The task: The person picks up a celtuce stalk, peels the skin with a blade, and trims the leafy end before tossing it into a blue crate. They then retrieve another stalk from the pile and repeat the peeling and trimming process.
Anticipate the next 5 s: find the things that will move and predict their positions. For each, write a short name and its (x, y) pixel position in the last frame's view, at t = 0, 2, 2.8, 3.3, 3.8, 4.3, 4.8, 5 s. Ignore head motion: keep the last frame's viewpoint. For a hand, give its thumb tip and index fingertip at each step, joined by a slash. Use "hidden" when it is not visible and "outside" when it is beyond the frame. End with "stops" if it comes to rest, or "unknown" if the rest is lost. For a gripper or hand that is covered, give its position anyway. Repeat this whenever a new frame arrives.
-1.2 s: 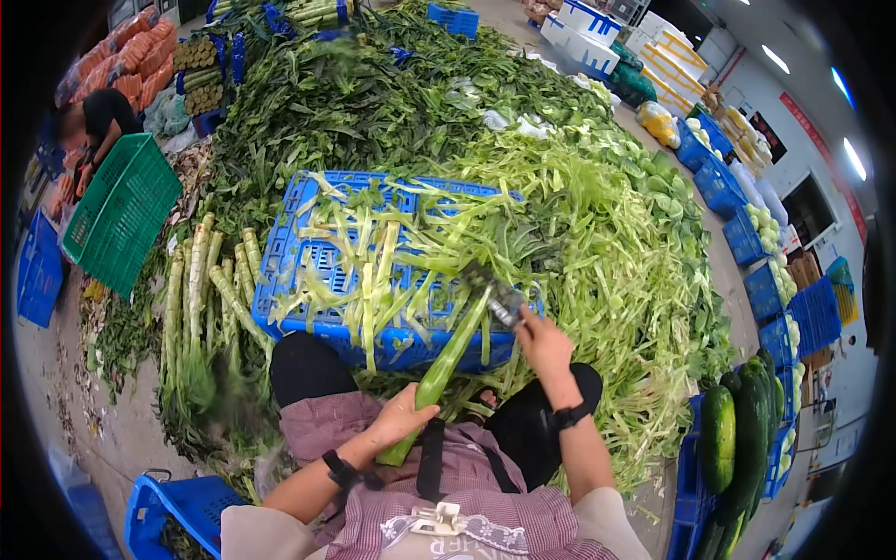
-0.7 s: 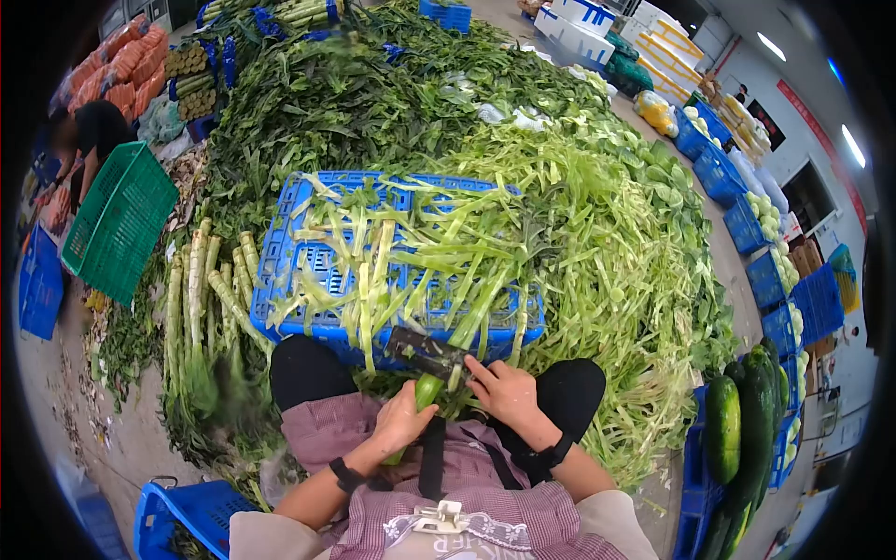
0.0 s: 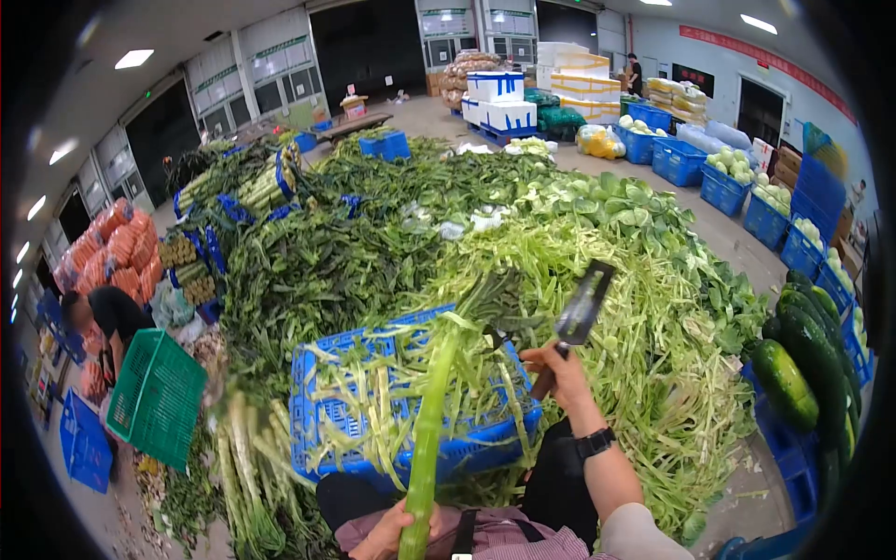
metal peeling knife: (582, 308) hidden (495, 386) (500, 397) (460, 408) (552, 367) (434, 487) (515, 384)
celtuce stalk: hidden hidden (292, 451) (304, 439) (244, 485) (454, 465) stops

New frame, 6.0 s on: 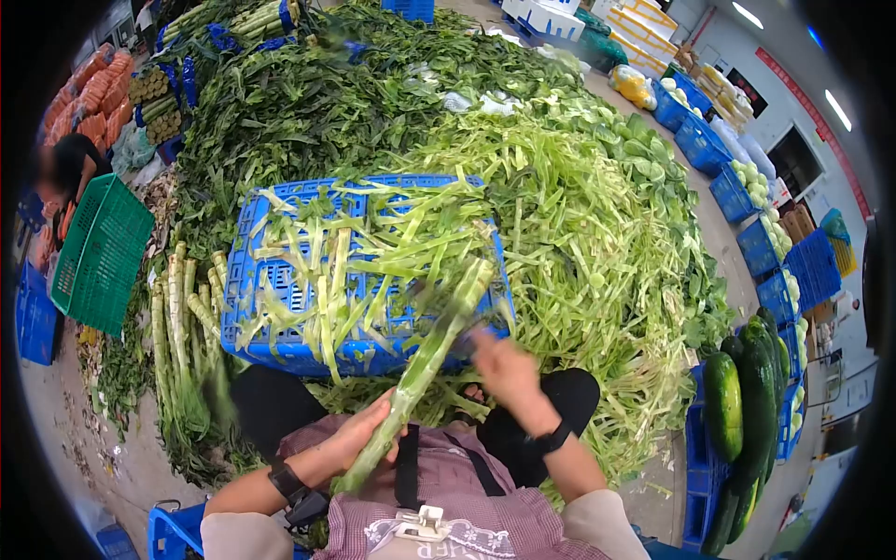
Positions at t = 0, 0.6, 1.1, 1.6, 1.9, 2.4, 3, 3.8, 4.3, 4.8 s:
metal peeling knife: (445, 311) (393, 389) (412, 360) (493, 283) (423, 359) (447, 349) (436, 330) (404, 376) (404, 389) (423, 367)
left hand: (383, 399)/(406, 404) (384, 405)/(402, 415) (382, 405)/(404, 428) (389, 416)/(400, 405) (388, 413)/(408, 418) (391, 412)/(412, 438) (394, 408)/(413, 408) (387, 408)/(409, 421) (388, 403)/(412, 425) (388, 404)/(406, 414)
right hand: (481, 352)/(482, 330) (458, 397)/(449, 376) (477, 379)/(468, 360) (512, 334)/(514, 322) (479, 385)/(478, 362) (492, 381)/(494, 356) (484, 362)/(484, 337) (468, 395)/(464, 371) (461, 404)/(454, 380) (474, 387)/(472, 363)

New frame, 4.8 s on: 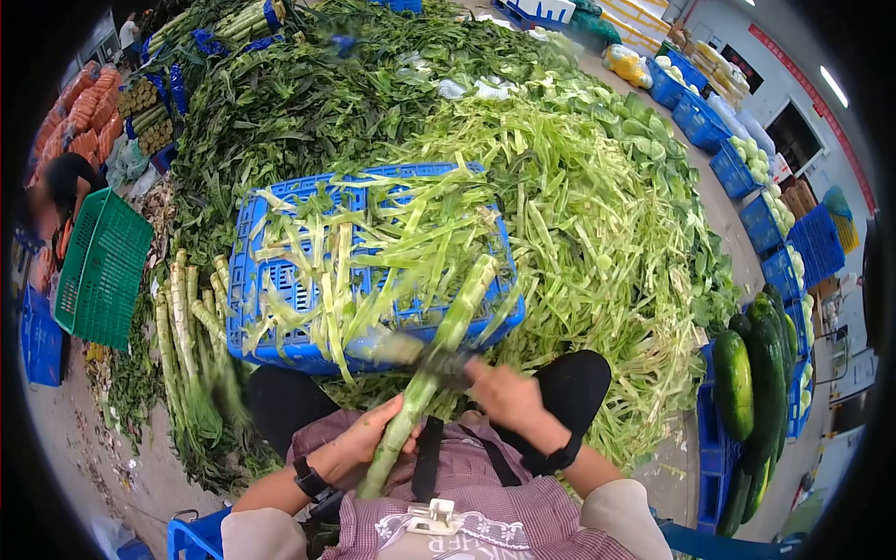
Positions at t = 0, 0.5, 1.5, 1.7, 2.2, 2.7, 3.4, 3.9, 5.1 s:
metal peeling knife: (434, 360) (408, 355) (397, 410) (582, 260) (531, 274) (560, 279) (486, 282) (484, 286) (558, 281)
celtuce stalk: (430, 374) (433, 380) (427, 376) (428, 387) (432, 379) (425, 382) (426, 378) (433, 370) (330, 271)
left hand: (400, 400)/(419, 408) (406, 404)/(420, 394) (385, 396)/(412, 423) (384, 408)/(410, 437) (392, 402)/(417, 422) (380, 412)/(409, 434) (380, 415)/(415, 423) (382, 412)/(421, 423) (296, 303)/(284, 277)
right hand: (487, 378)/(483, 353) (474, 357)/(469, 335) (465, 401)/(454, 381) (571, 298)/(571, 297) (537, 323)/(543, 318) (553, 312)/(560, 300) (515, 316)/(519, 329) (499, 321)/(504, 334) (557, 328)/(565, 325)

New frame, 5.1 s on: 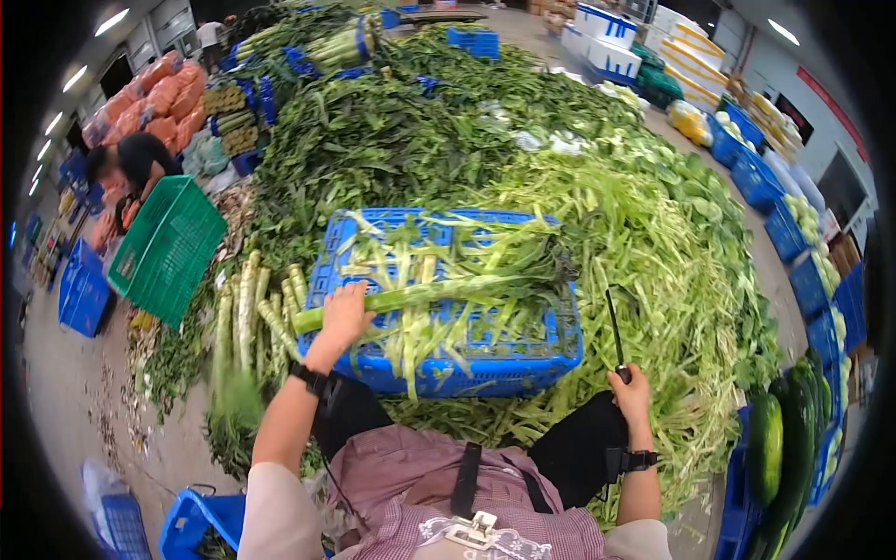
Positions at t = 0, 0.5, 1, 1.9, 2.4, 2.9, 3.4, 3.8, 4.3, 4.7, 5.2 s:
metal peeling knife: (615, 330) (604, 336) (459, 396) (465, 372) (471, 370) (462, 391) (498, 344) (570, 308) (519, 336) (565, 300) (568, 300)
celtuce stalk: (413, 295) (453, 360) (487, 378) (489, 379) (492, 373) (489, 381) (485, 388) (495, 379) (494, 388) (493, 383) (502, 386)
left hand: (376, 318)/(368, 293) (432, 379)/(441, 388) (478, 424)/(481, 400) (478, 425)/(476, 406) (471, 412)/(467, 390) (486, 424)/(484, 421) (481, 422)/(473, 411) (479, 415)/(470, 409) (479, 419)/(478, 415) (477, 422)/(461, 408) (482, 423)/(473, 403)
right hand: (609, 373)/(617, 372) (595, 380)/(612, 352) (510, 413)/(500, 392) (519, 389)/(514, 368) (524, 390)/(517, 367) (514, 406)/(508, 383) (531, 377)/(531, 355) (572, 333)/(576, 315) (554, 370)/(555, 347) (576, 349)/(584, 330) (586, 334)/(592, 313)

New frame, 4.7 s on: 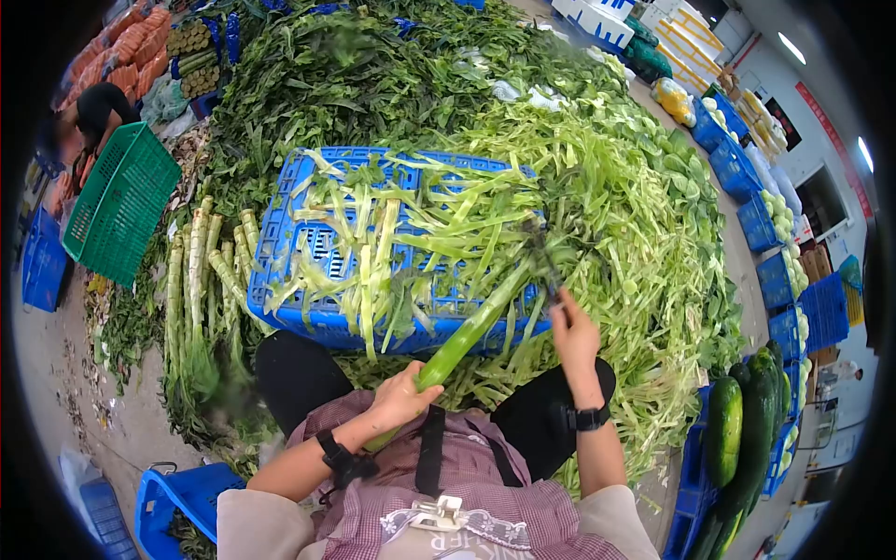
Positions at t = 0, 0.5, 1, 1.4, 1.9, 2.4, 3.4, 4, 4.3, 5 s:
metal peeling knife: (542, 259) (544, 259) (460, 341) (554, 272) (468, 324) (520, 295) (693, 299) (637, 273) (603, 264) (557, 258)
celtuce stalk: (459, 346) (469, 349) (465, 355) (460, 352) (459, 354) (458, 366) (492, 352) (510, 339) (443, 348) (263, 545)
left hand: (442, 388)/(424, 372) (447, 390)/(437, 366) (442, 395)/(434, 371) (444, 397)/(431, 379) (437, 392)/(422, 373) (454, 399)/(449, 384) (441, 431)/(459, 402) (433, 419)/(433, 368) (374, 413)/(374, 369) unknown
right hand: (551, 313)/(560, 294) (561, 297)/(568, 276) (509, 366)/(510, 341) (557, 304)/(563, 286) (511, 354)/(512, 329) (542, 342)/(549, 321) (650, 307)/(636, 308) (596, 325)/(565, 297) (557, 307)/(554, 301) unknown

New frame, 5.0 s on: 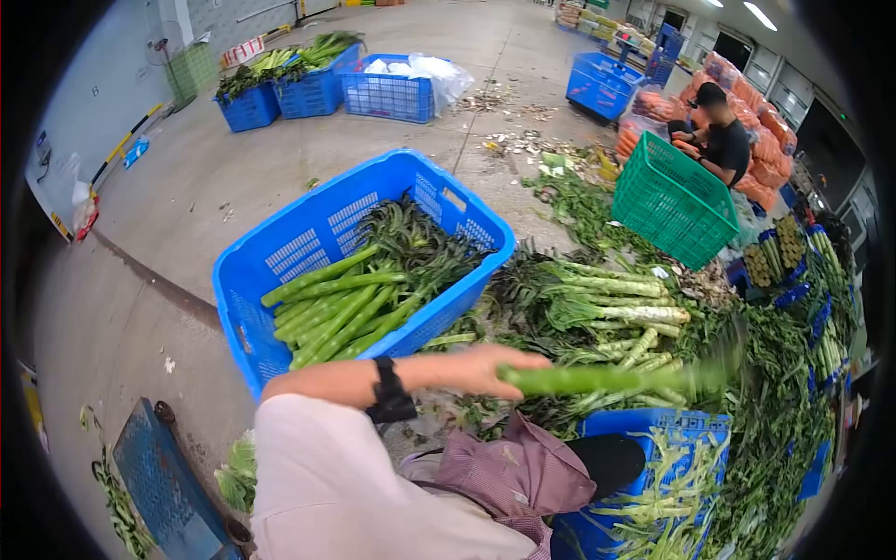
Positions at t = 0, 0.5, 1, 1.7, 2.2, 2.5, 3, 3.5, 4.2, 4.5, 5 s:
metal peeling knife: outside outside outside outside outside (603, 556) outside outside outside outside outside
celtuce stalk: (476, 394) (375, 258) hidden hidden hidden hidden hidden hidden hidden hidden hidden
celtuce stalk: (634, 353) (634, 353) (629, 359) (656, 334) outside outside outside outside outside stops

